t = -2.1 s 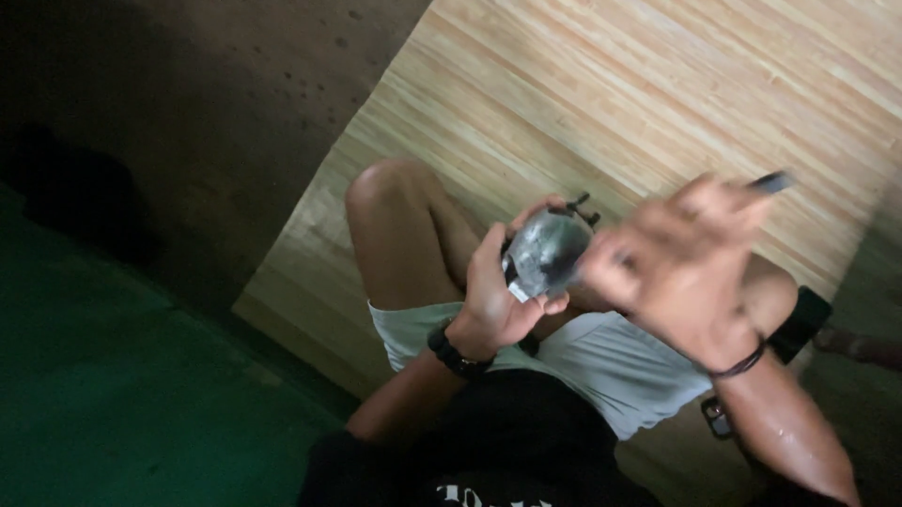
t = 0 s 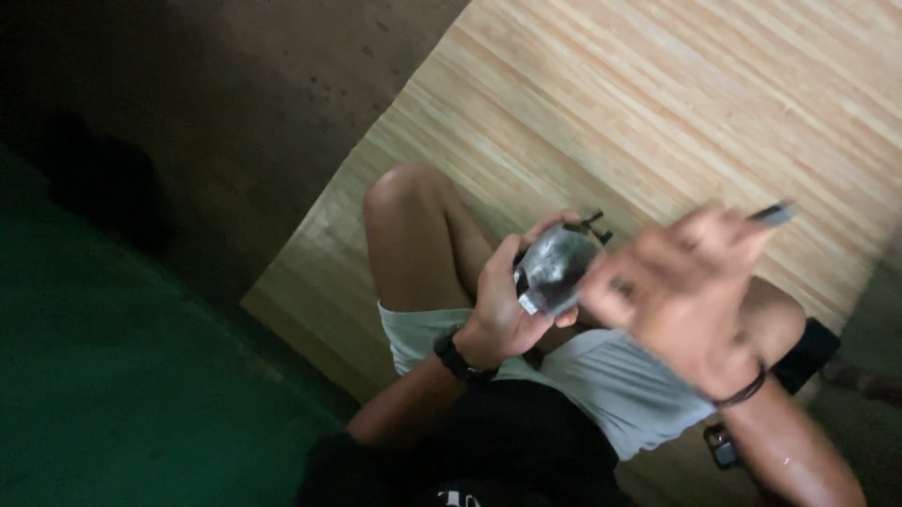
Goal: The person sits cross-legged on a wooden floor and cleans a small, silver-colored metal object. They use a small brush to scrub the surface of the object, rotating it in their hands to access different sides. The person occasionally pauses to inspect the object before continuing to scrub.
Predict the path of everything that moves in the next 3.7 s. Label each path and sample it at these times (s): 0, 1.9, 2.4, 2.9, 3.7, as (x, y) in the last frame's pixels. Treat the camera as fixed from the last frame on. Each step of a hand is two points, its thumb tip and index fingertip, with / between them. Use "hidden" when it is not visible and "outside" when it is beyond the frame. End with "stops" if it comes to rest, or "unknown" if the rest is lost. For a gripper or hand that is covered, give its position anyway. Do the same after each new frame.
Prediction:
small dark scrubbing brush: (679, 253) (654, 275) (668, 270) (677, 254) (667, 257)
left hand: (532, 230)/(577, 224) (526, 229)/(565, 212) (525, 230)/(562, 212) (523, 229)/(559, 212) (516, 239)/(553, 223)
right hand: (594, 248)/(627, 279) (644, 260)/(641, 270) (598, 250)/(631, 277) (601, 245)/(635, 271) (594, 255)/(619, 278)

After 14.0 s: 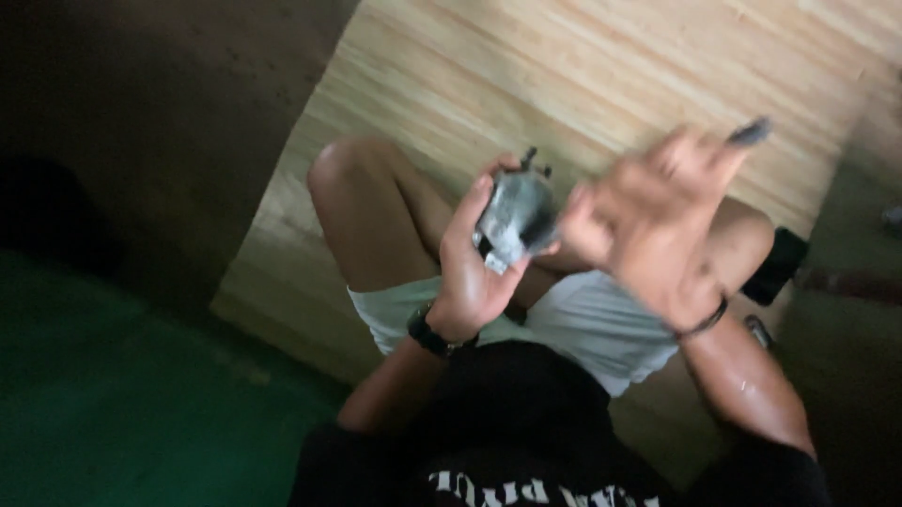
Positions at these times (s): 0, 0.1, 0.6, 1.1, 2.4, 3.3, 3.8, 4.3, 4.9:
silver metal motor part: (514, 215) (515, 217) (518, 188) (525, 175) (529, 189) (534, 199) (540, 202) (547, 207) (556, 213)
small dark scrubbing brush: (647, 183) (615, 212) (633, 203) (585, 242) (594, 248) (608, 262) (616, 260) (624, 268) (642, 274)
left hand: (487, 178)/(516, 164) (488, 181)/(519, 167) (490, 154)/(517, 139) (500, 140)/(530, 128) (512, 157)/(536, 145) (517, 163)/(545, 157) (523, 167)/(550, 160) (534, 172)/(562, 166) (542, 181)/(568, 174)
right hand: (573, 179)/(604, 211) (564, 195)/(587, 230) (620, 194)/(617, 161) (550, 228)/(562, 223) (546, 232)/(564, 226) (558, 242)/(604, 234) (557, 249)/(596, 251) (671, 332)/(639, 240) (572, 262)/(596, 258)

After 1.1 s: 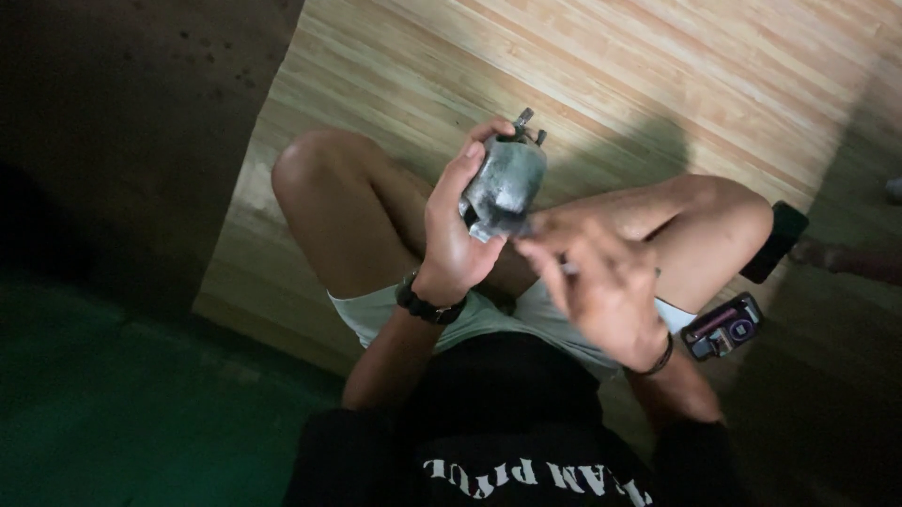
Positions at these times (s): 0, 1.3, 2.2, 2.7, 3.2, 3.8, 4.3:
silver metal motor part: (505, 183) (509, 199) (513, 214) (520, 217) (528, 223) (537, 230) (578, 247)
small dark scrubbing brush: (571, 253) (579, 263) (593, 280) (603, 275) (609, 295) (629, 295) (675, 320)
left hand: (476, 146)/(509, 130) (488, 166)/(515, 149) (493, 176)/(524, 167) (499, 181)/(530, 170) (511, 186)/(542, 177) (520, 197)/(550, 187) (563, 210)/(595, 200)
right hand: (533, 239)/(547, 232) (528, 247)/(547, 239) (541, 256)/(590, 249) (540, 264)/(582, 265) (657, 365)/(625, 264) (555, 282)/(581, 276) (593, 301)/(621, 300)

